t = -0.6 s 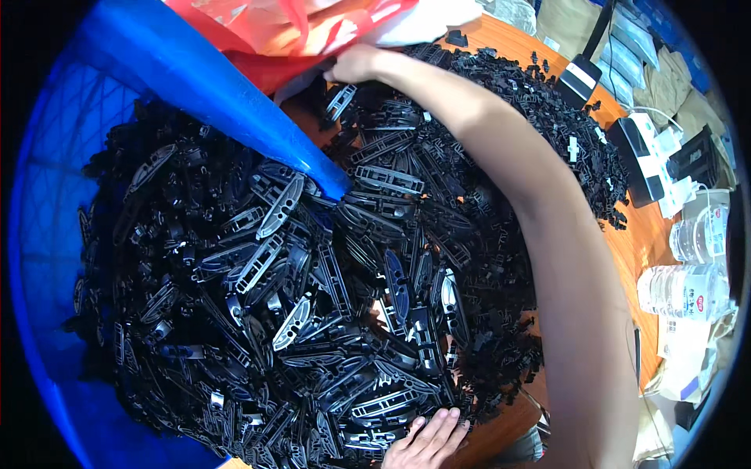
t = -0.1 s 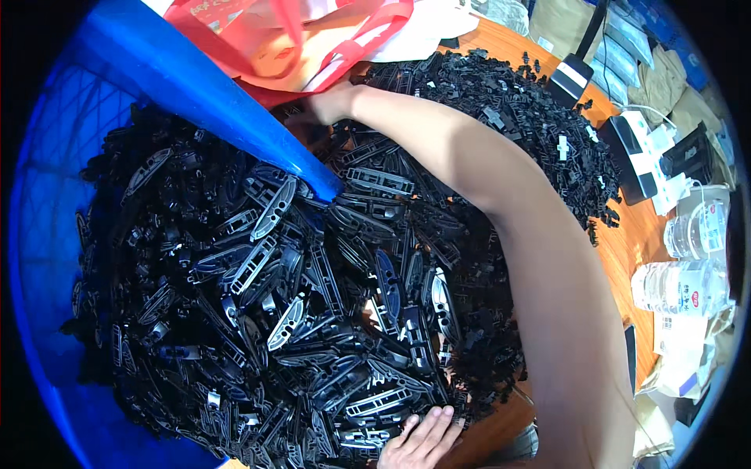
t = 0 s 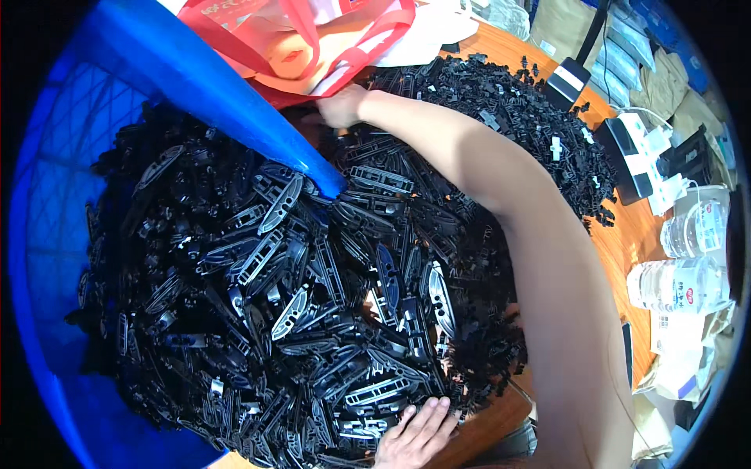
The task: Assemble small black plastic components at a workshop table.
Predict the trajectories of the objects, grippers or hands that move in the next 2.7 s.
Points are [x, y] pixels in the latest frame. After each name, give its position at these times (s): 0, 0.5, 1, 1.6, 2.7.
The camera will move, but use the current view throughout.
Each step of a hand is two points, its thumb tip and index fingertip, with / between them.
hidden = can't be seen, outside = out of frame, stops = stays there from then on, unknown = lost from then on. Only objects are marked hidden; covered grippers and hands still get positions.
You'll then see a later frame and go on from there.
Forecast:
bunch of black oblong plastic parts: [338, 132] [363, 141] [393, 184] [406, 237] [413, 310]
left hand: [449, 437]/[453, 412] [467, 426]/[480, 411] [479, 402]/[500, 378] [494, 402]/[523, 378] [510, 409]/[527, 382]
right hand: [308, 119]/[314, 98] [326, 127]/[327, 121] [360, 160]/[356, 149] [355, 207]/[355, 186] [389, 290]/[372, 277]

